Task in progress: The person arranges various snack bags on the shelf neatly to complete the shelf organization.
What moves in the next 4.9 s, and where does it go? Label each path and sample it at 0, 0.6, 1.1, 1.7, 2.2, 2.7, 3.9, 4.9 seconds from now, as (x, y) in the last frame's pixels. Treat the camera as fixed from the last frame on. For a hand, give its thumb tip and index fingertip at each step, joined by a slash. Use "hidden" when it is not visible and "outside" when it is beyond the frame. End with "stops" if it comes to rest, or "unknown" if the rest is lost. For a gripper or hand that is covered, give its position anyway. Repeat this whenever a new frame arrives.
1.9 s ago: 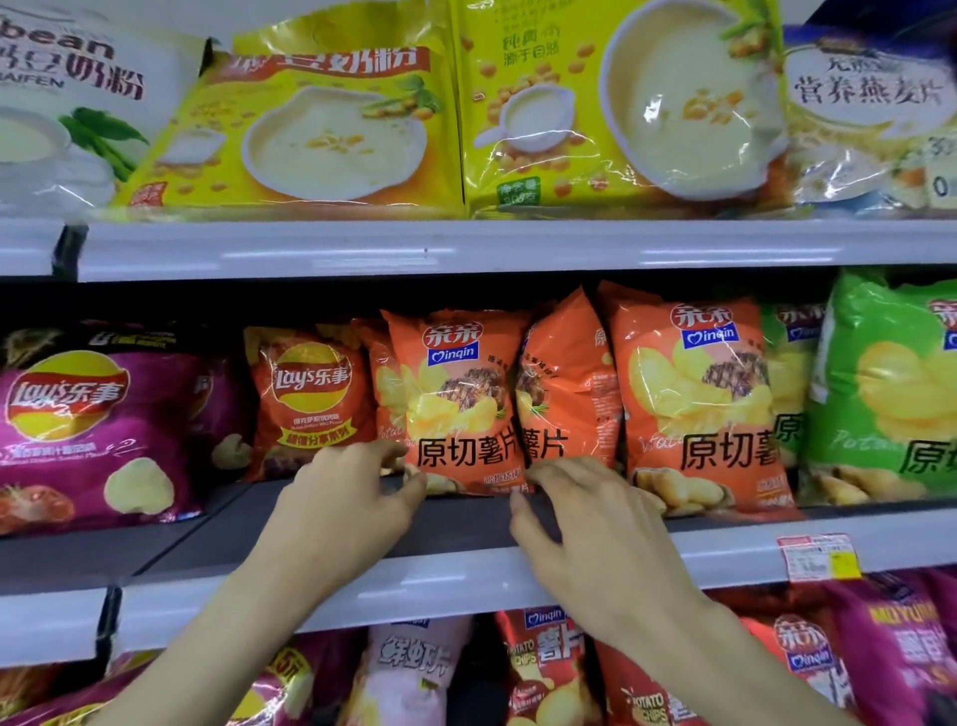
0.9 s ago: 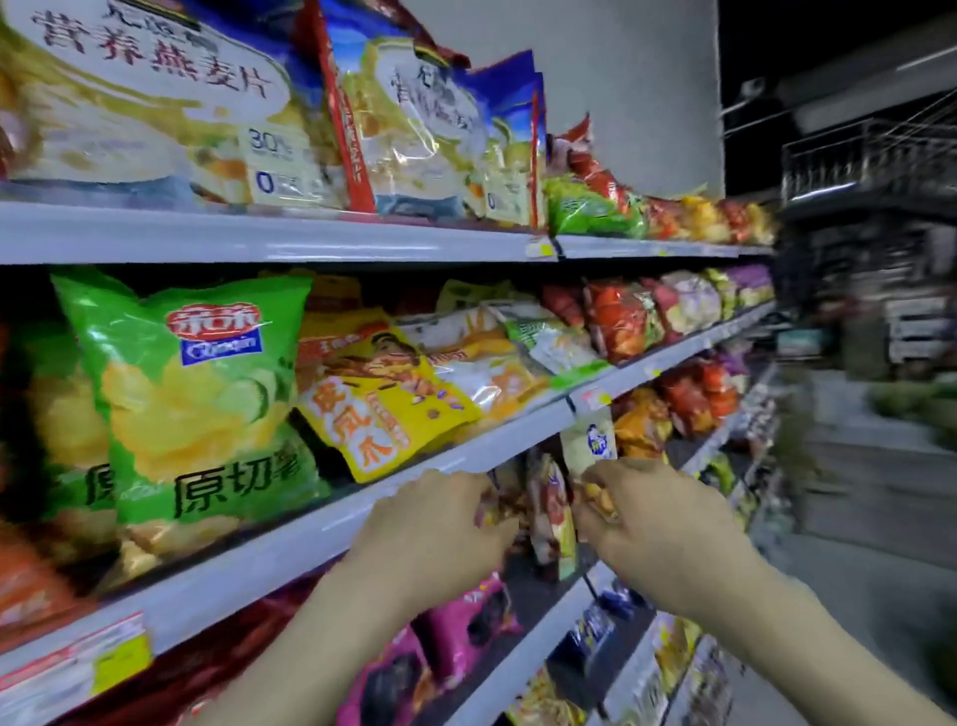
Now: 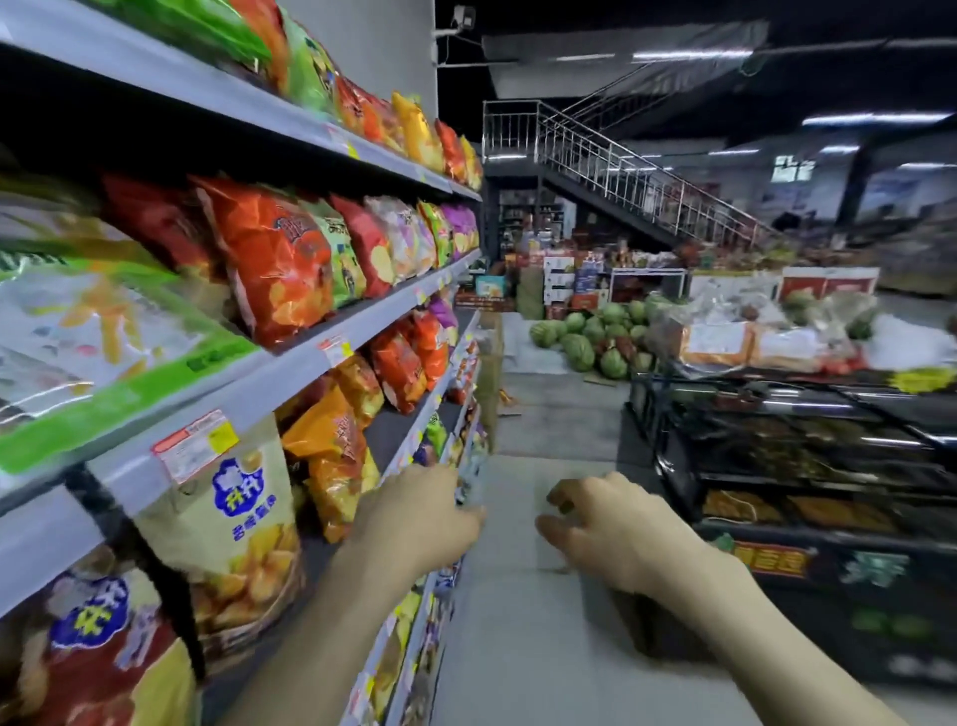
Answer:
orange-red tomato chip bag: (263, 37) (263, 37) (263, 37) (263, 37) (271, 21) outside (348, 57) (340, 77)
light green corn stick bag: (309, 70) (309, 70) (309, 70) (309, 70) (306, 76) (300, 53) outside outside
left hand: (489, 508)/(458, 492) (522, 397)/(496, 400) (422, 243)/(389, 227) (347, 67)/outside (284, 38)/outside outside (352, 52)/outside (334, 113)/(285, 18)
right hand: (534, 516)/(547, 494) (565, 381)/(570, 379) (440, 229)/(440, 233) (361, 93)/(356, 78) (337, 87)/(305, 89) (334, 95)/(301, 75) (379, 102)/(367, 77) (366, 129)/(363, 92)

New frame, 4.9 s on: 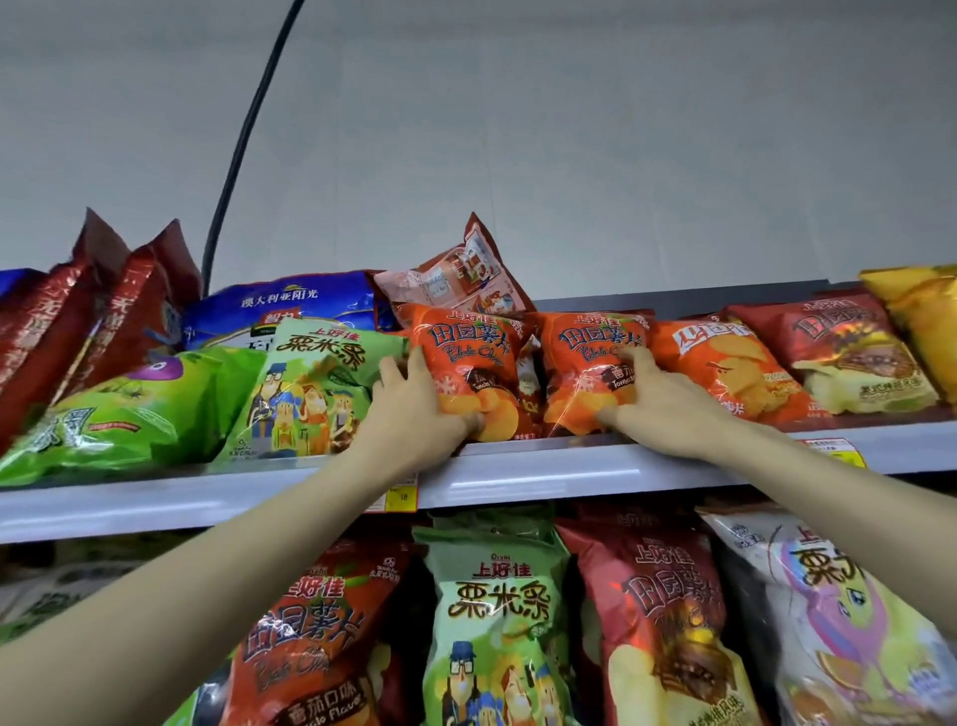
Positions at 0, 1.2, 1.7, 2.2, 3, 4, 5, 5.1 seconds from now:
orange-red tomato chip bag: (594, 371) (620, 369) (598, 369) (587, 249) (678, 246) (782, 351) (760, 356) (768, 357)
bright orange wavy chip bag: (733, 370) (719, 370) (732, 372) (700, 358) (607, 391) (595, 368) stops
left hand: (487, 415)/(416, 341) (669, 357)/(593, 349) (630, 361)/(554, 323) (628, 224)/(547, 222) (714, 237)/(608, 184) (787, 381)/(692, 346) (752, 384)/(682, 370) (753, 387)/(686, 378)
right hand: (595, 407)/(623, 343) (729, 379)/(759, 367) (745, 394)/(747, 383) (724, 403)/(722, 372) (682, 391)/(686, 373) (806, 399)/(788, 359) (790, 389)/(785, 372) (821, 382)/(812, 365)

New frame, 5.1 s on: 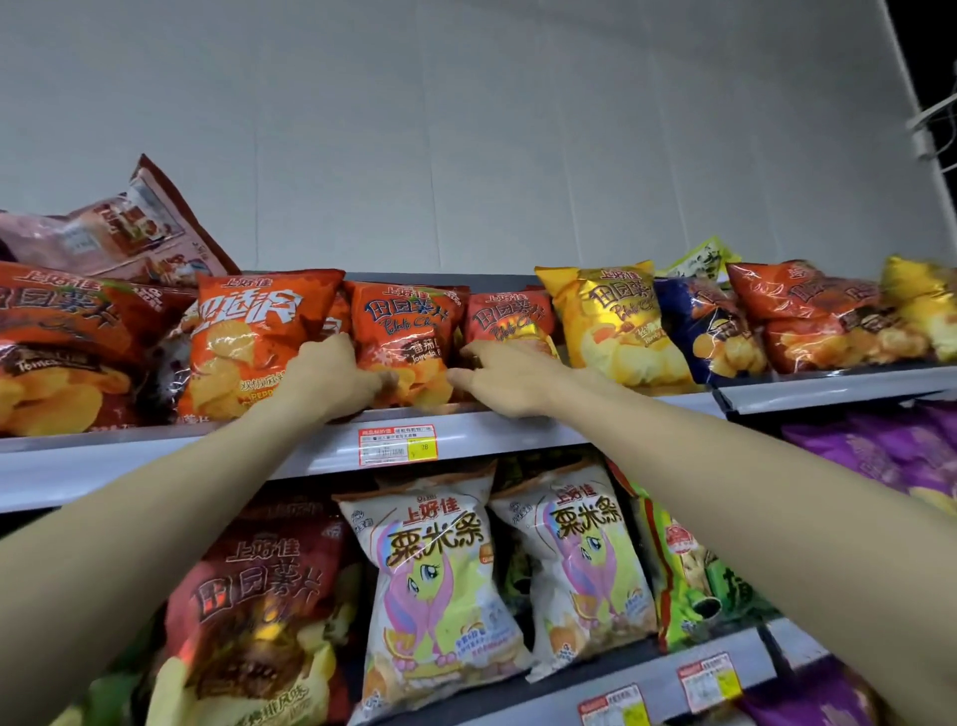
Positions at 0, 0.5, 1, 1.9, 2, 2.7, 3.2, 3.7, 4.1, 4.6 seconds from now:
red rib-flavor chip bag: (511, 329) (511, 329) (516, 345) (543, 328) (543, 302) (452, 184) (453, 231) (547, 277) (613, 302) (629, 332)
yellow honey butter chip bag: (613, 326) (613, 326) (620, 331) (742, 270) (745, 272) (559, 335) (514, 342) (528, 344) stops
left hand: (400, 372)/(353, 361) (508, 356)/(482, 351) (546, 350)/(481, 336) (585, 315)/(503, 303) (575, 292)/(506, 275) (490, 190)/(388, 144) (477, 221)/(387, 150) (582, 269)/(494, 229) (641, 283)/(558, 272) (663, 335)/(583, 308)
right hand: (448, 369)/(467, 352) (603, 330)/(603, 302) (622, 334)/(646, 313) (721, 291)/(791, 255) (725, 296)/(794, 258) (547, 335)/(602, 306) (501, 341)/(528, 341) (632, 312)/(602, 313) (654, 340)/(649, 322) (677, 363)/(665, 349)

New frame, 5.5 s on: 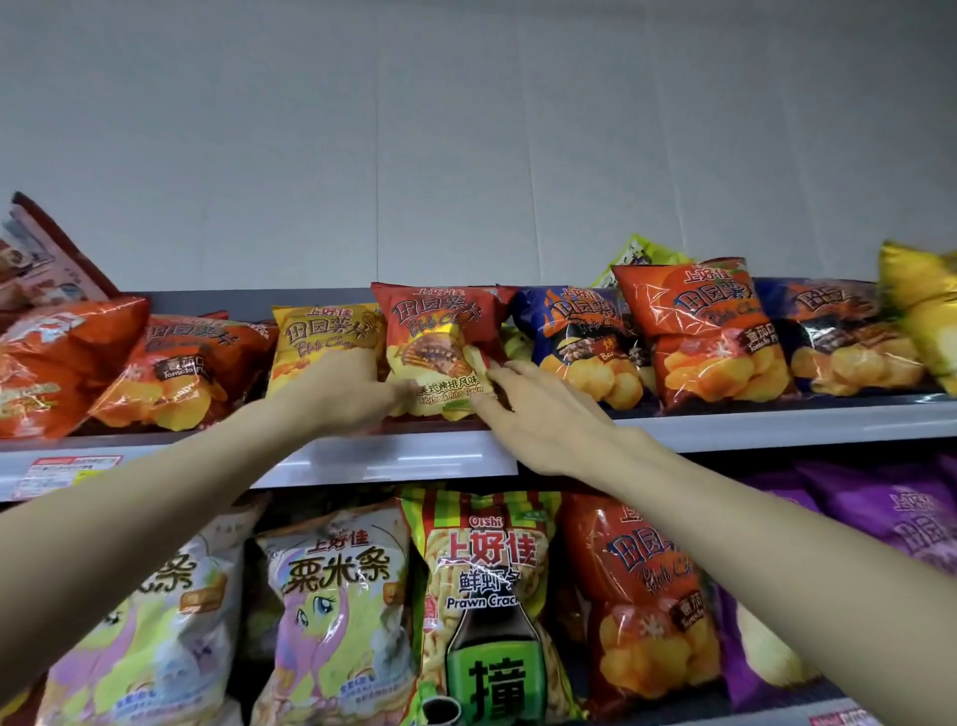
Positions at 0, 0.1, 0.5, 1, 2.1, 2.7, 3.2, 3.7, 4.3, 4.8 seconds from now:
dark blue barbecue chip bag: (586, 349) (586, 349) (586, 349) (581, 348) (543, 185) (530, 168) (720, 216) (718, 314) (709, 333) (721, 332)
orange-red tomato chip bag: (706, 334) (706, 334) (706, 334) (703, 335) (719, 295) (581, 341) stops
left hand: (417, 379)/(383, 389) (402, 381)/(364, 395) (556, 363)/(511, 373) (620, 340)/(557, 357) (566, 184)/(511, 198) (564, 170)/(469, 155) (750, 228)/(656, 193) (761, 310)/(667, 278) (729, 348)/(675, 334) (736, 350)/(683, 322)
right hand: (475, 391)/(490, 371) (493, 389)/(505, 378) (630, 347)/(633, 330) (709, 342)/(720, 336) (723, 310)/(769, 280) (562, 349)/(632, 316) (766, 365)/(802, 294) (779, 372)/(789, 329) (777, 375)/(773, 377) (789, 382)/(794, 387)

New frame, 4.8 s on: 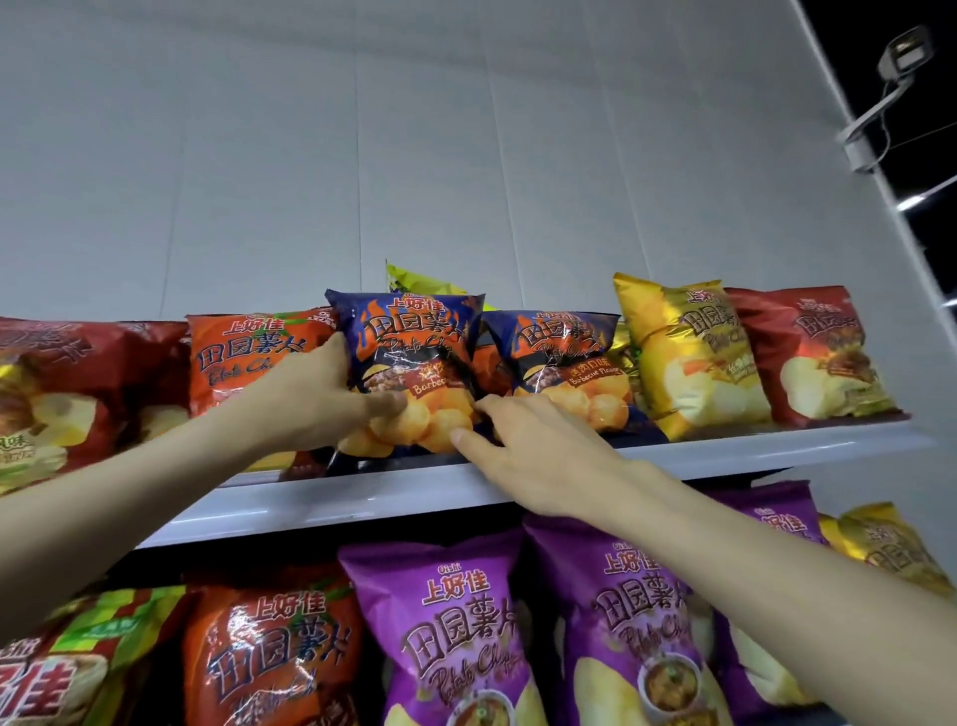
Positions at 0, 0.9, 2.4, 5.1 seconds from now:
dark blue barbecue chip bag: (410, 371) (427, 371) (381, 282) (415, 372)
dark blue barbecue chip bag: (565, 374) (569, 375) (558, 368) (234, 389)
left hand: (407, 392)/(371, 360) (472, 364)/(383, 281) (418, 279)/(316, 218) unknown
right hand: (456, 429)/(489, 434) (582, 390)/(609, 336) (552, 401)/(597, 347) (189, 416)/(256, 378)

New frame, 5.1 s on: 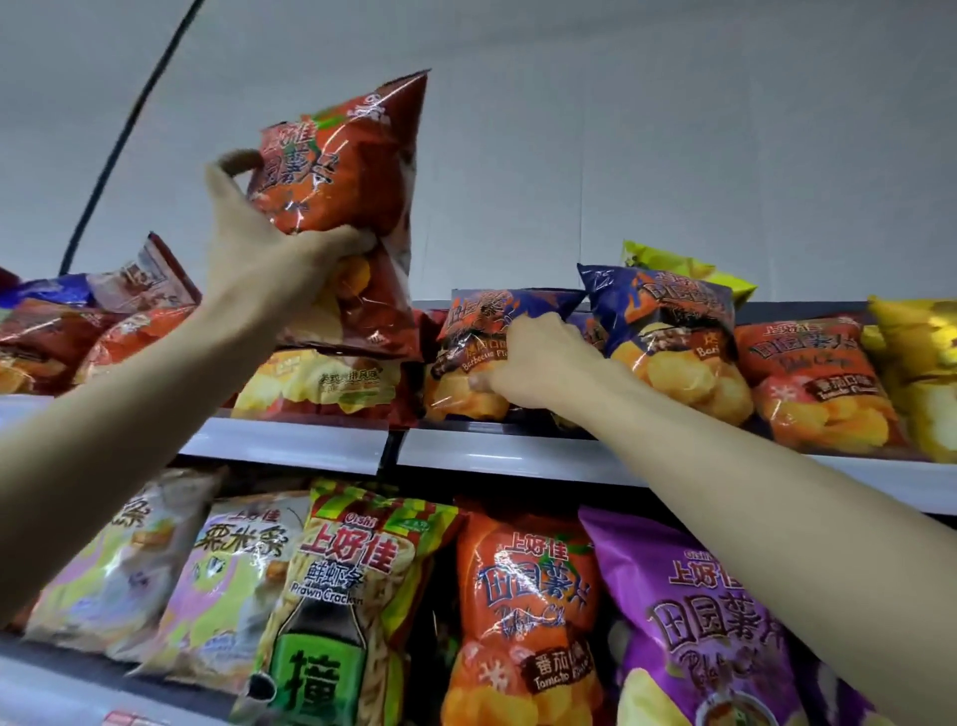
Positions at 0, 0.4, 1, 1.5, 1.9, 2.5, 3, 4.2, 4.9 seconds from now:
orange-red tomato chip bag: hidden (580, 136) outside (843, 358) (849, 356) (841, 349) stops
dark blue barbecue chip bag: (493, 355) (470, 353) stops
yellow honey butter chip bag: (921, 374) (921, 374) (921, 374) (921, 374) (921, 374) (921, 374) (921, 374) outside outside
right hand: (472, 372)/(516, 346) (700, 277)/(700, 283) outside (901, 415)/(902, 379) (919, 424)/(919, 391) outside outside outside outside

